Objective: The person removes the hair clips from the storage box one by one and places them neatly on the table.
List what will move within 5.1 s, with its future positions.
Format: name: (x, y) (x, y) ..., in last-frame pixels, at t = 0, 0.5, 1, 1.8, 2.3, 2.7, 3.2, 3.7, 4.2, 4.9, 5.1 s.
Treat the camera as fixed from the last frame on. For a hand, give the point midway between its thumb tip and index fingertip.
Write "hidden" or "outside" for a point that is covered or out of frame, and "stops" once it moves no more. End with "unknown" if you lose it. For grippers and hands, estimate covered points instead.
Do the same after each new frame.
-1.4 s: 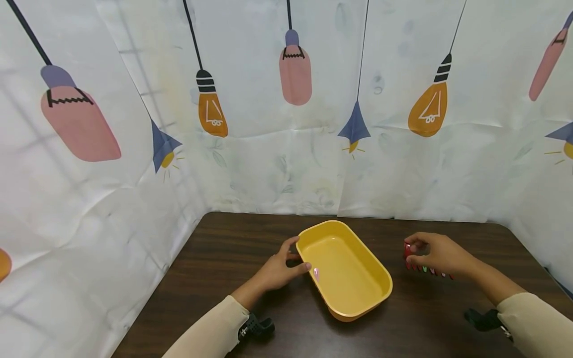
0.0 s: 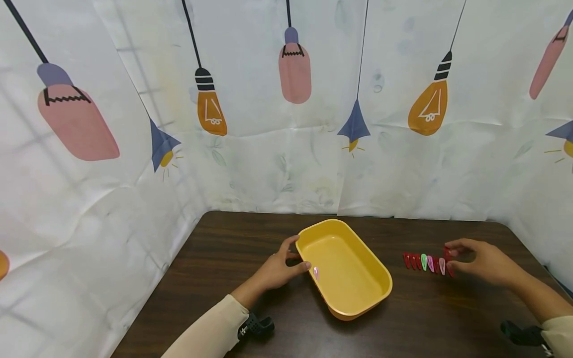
red hair clip: (448, 256) (453, 263) (456, 268) stops
right hand: (440, 258) (448, 265) (450, 272) (447, 268) (426, 248) (404, 240) (384, 236) (365, 231) (350, 229) (333, 230) (329, 231)

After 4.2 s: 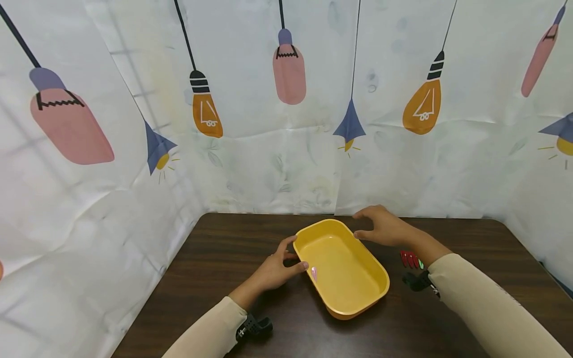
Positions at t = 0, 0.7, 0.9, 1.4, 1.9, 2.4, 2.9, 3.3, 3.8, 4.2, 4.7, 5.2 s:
right hand: (347, 229) (330, 229) (326, 230) (314, 241) (305, 248) (304, 263) (305, 272) (305, 271) (305, 268) (305, 276) stops

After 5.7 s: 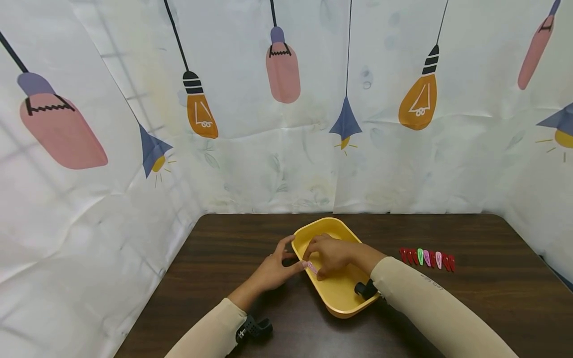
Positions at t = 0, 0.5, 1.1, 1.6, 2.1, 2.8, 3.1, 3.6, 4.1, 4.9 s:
pink hair clip: (312, 267) (313, 268) (313, 258) (319, 246) (330, 240) (353, 235) (364, 236) (381, 241) (390, 246) (397, 253)
right hand: (303, 274) (304, 276) (304, 263) (310, 252) (321, 245) (342, 240) (355, 241) (372, 245) (382, 249) (387, 257)

